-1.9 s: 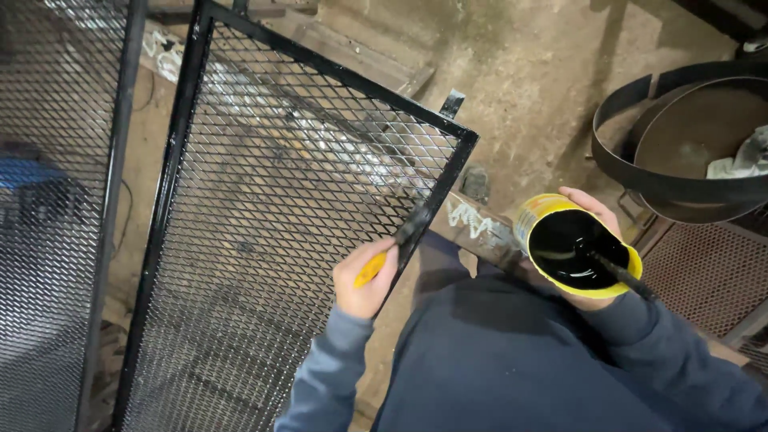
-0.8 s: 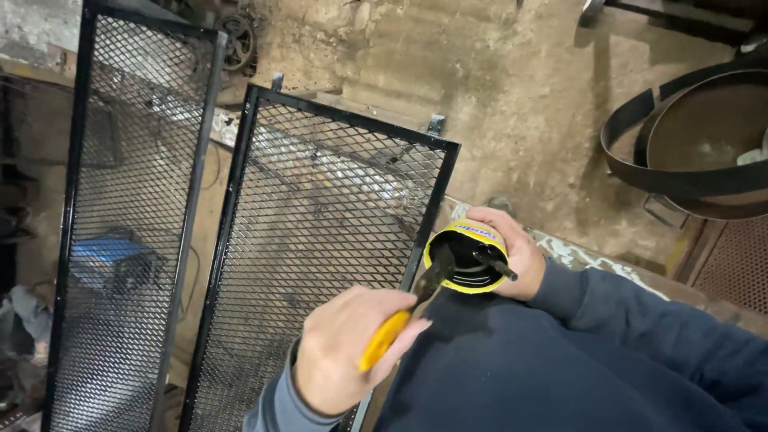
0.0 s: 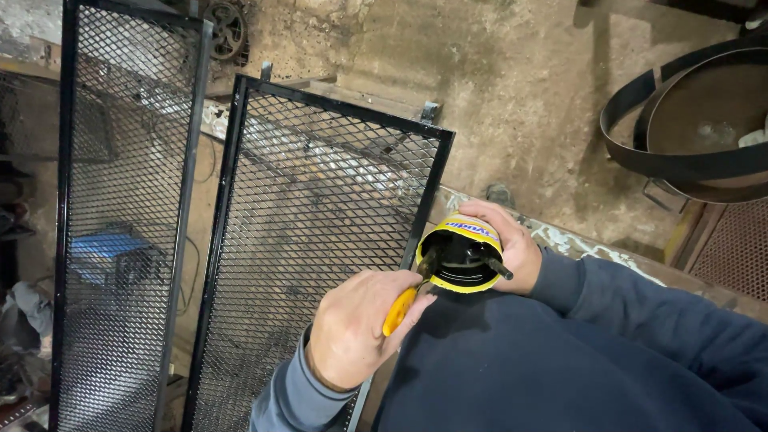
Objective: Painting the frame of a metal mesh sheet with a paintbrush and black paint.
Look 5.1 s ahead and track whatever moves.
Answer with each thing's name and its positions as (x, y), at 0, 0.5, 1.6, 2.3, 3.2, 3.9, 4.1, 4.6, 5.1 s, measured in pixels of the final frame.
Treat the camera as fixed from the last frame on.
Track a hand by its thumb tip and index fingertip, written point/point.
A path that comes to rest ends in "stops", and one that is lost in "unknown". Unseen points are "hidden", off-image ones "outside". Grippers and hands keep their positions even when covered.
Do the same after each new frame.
yellow-handled paintbrush: (415, 292) (404, 294) (361, 311) (361, 356) (199, 172) (216, 250) (306, 343) (354, 343) (350, 329)
yellow paint container with stir stick: (461, 252) (461, 251) (468, 244) (476, 241) (517, 265) (490, 262) (475, 259) (458, 264) (464, 263)
left hand: (429, 300)/(414, 279) (422, 305)/(405, 283) (363, 306)/(360, 300) (359, 355)/(357, 353) (203, 167)/(194, 166) (222, 249)/(207, 243) (306, 338)/(306, 333) (352, 340)/(353, 339) (349, 328)/(351, 323)
right hand: (460, 266)/(463, 212) (461, 271)/(463, 210) (451, 280)/(442, 214) (462, 281)/(448, 217) (484, 297)/(484, 221) (464, 289)/(458, 219) (457, 294)/(448, 228) (449, 301)/(433, 234) (451, 301)/(437, 233)

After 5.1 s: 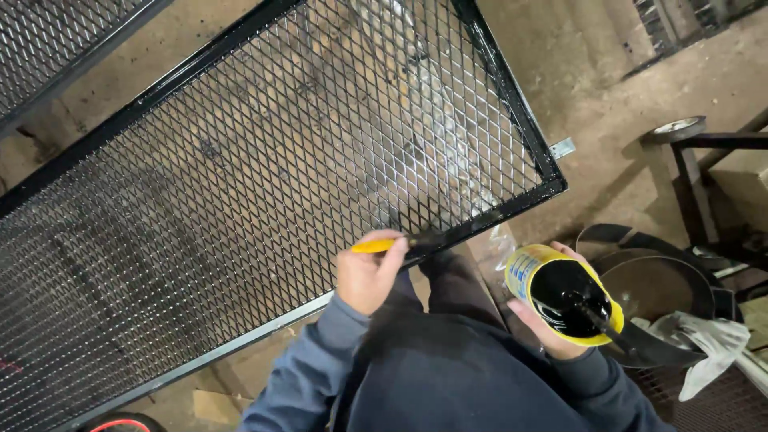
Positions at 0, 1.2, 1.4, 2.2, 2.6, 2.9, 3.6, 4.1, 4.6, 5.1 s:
yellow-handled paintbrush: (397, 244) outside outside (370, 186) (380, 255) (388, 246) (501, 338) (560, 330) (556, 317) (526, 305)
yellow paint container with stir stick: (563, 294) (594, 329) (599, 326) (575, 306) (555, 296) (556, 295) (543, 278) (525, 274) stops
left hand: (401, 243)/(400, 238) outside outside (375, 183)/(378, 175) (378, 256)/(380, 251) (389, 246)/(390, 240) (497, 344)/(506, 315) (557, 343)/(573, 321) (551, 332)/(567, 308) (529, 321)/(544, 297)
right hand: (512, 306)/(560, 248) (547, 318)/(597, 279) (562, 315)/(610, 280) (522, 307)/(586, 261) (502, 306)/(560, 252) (505, 306)/(560, 249) (527, 315)/(565, 240) (514, 296)/(550, 238) (514, 291)/(552, 234) (513, 291)/(551, 231)

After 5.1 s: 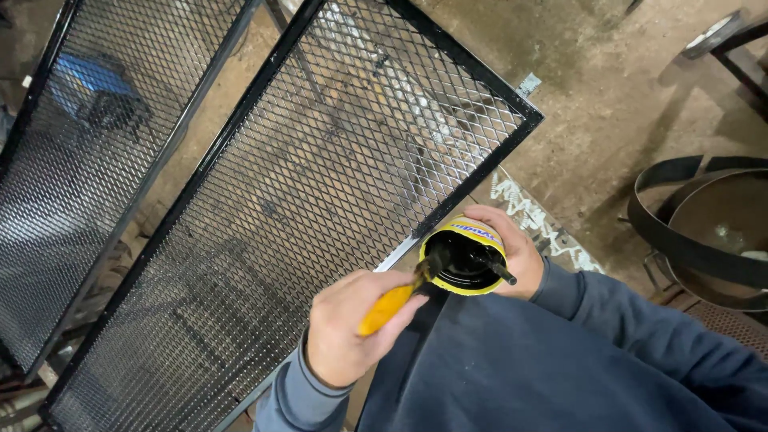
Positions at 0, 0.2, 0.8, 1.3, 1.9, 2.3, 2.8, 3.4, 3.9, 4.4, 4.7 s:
yellow-handled paintbrush: (406, 292) (324, 308) (358, 287) (331, 298) (332, 297) (324, 322) (319, 332) (357, 274) (361, 270) (317, 320) (310, 335)
yellow paint container with stir stick: (464, 254) (471, 248) (482, 246) (479, 249) (477, 252) (476, 250) (473, 247) (471, 241) (467, 242) (470, 237) (470, 236)
left hand: (422, 303)/(410, 279) (339, 293)/(333, 290) (357, 290)/(358, 281) (336, 300)/(335, 292) (340, 298)/(338, 289) (329, 322)/(327, 315) (323, 332)/(321, 326) (362, 274)/(360, 270) (365, 269)/(365, 266) (320, 317)/(323, 317) (316, 329)/(314, 328)
right hand: (466, 278)/(470, 212) (463, 276)/(472, 209) (458, 278)/(467, 208) (456, 280)/(467, 212) (453, 282)/(464, 215) (453, 282)/(461, 211) (451, 278)/(456, 210) (450, 274)/(453, 209) (447, 272)/(448, 212) (452, 270)/(451, 205) (451, 270)/(449, 204)

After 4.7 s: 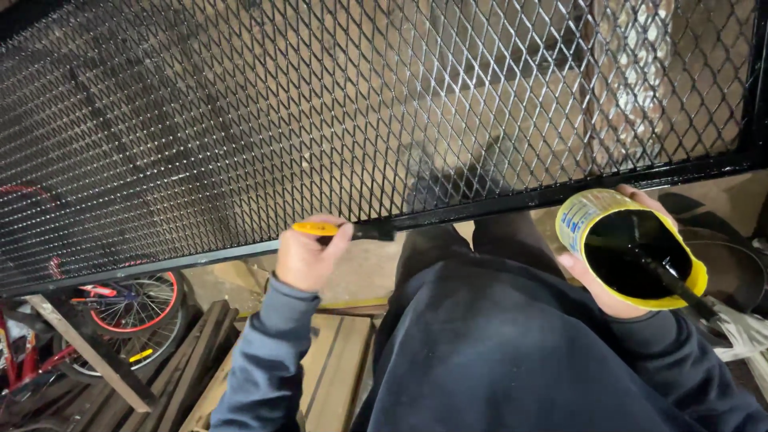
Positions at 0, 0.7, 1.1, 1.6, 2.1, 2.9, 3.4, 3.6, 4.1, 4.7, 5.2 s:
yellow-handled paintbrush: (342, 230) (410, 229) (348, 218) (499, 169) (360, 240) (555, 360) (536, 340) (528, 342) (369, 250) (406, 203) (399, 204)
yellow paint container with stir stick: (628, 248) (631, 251) (637, 245) (645, 253) (598, 244) (546, 254) (544, 255) (540, 252) (560, 236) (606, 236) (599, 234)
left hand: (353, 229)/(349, 225) (412, 232)/(403, 226) (362, 220)/(359, 213) (507, 171)/(501, 158) (363, 253)/(360, 230) (562, 375)/(570, 347) (543, 357)/(547, 328) (536, 358)/(542, 329) (329, 245)/(350, 241) (405, 206)/(407, 194) (404, 210)/(404, 202)
right hand: (561, 262)/(635, 199) (564, 262)/(642, 202) (567, 254)/(649, 197) (572, 262)/(650, 204) (544, 259)/(611, 189) (536, 279)/(570, 203) (534, 283)/(560, 205) (531, 279)/(556, 199) (530, 263)/(569, 187) (545, 254)/(605, 194) (539, 253)/(602, 188)

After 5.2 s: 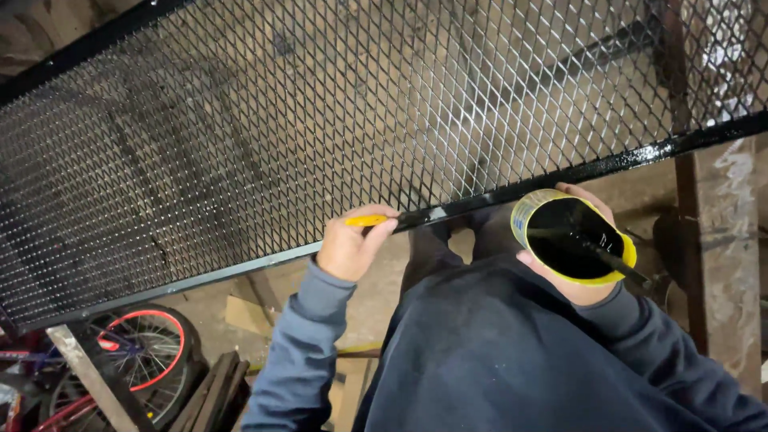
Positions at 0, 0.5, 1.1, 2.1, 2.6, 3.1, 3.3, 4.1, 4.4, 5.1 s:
yellow-handled paintbrush: (389, 220) (416, 218) (313, 253) (419, 228) (360, 252) (347, 249) (381, 241) (389, 267) (481, 231) (331, 245)
yellow paint container with stir stick: (571, 236) (568, 235) (561, 231) (563, 225) (578, 227) (576, 226) (581, 225) (583, 221) (608, 223) (574, 222)
left hand: (393, 225)/(393, 218) (416, 223)/(416, 217) (312, 254)/(306, 251) (427, 229)/(425, 220) (370, 250)/(367, 244) (355, 247)/(347, 248) (395, 241)/(386, 239) (383, 262)/(378, 264) (488, 237)/(479, 226) (336, 247)/(328, 231)
right hand: (519, 259)/(568, 194) (520, 260)/(565, 195) (516, 259)/(555, 188) (516, 252)/(550, 189) (524, 250)/(569, 180) (521, 248)/(564, 180) (525, 248)/(567, 180) (529, 248)/(574, 175) (547, 247)/(591, 177) (526, 250)/(563, 186)

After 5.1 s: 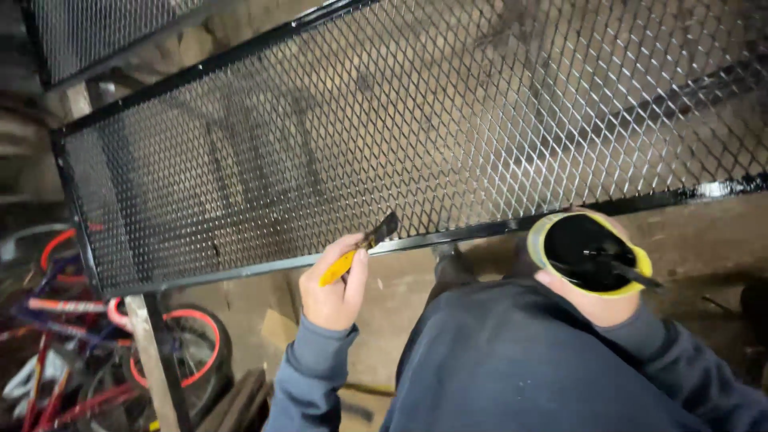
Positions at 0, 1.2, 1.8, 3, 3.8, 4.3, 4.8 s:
yellow-handled paintbrush: (358, 251) (561, 275) (526, 268) (391, 207) (467, 179) (375, 206) (451, 183)
yellow paint container with stir stick: (587, 253) (539, 261) (539, 265) (579, 261) (587, 269) stops
left hand: (361, 253)/(356, 238) (562, 297)/(573, 262) (532, 284)/(537, 253) (389, 209)/(393, 202) (478, 190)/(460, 179) (381, 206)/(378, 201) (464, 186)/(461, 176)
right hand: (540, 277)/(577, 218) (524, 293)/(558, 219) (518, 293)/(558, 223) (529, 276)/(577, 231) (534, 283)/(585, 240) (533, 281)/(591, 239) (533, 284)/(581, 241)

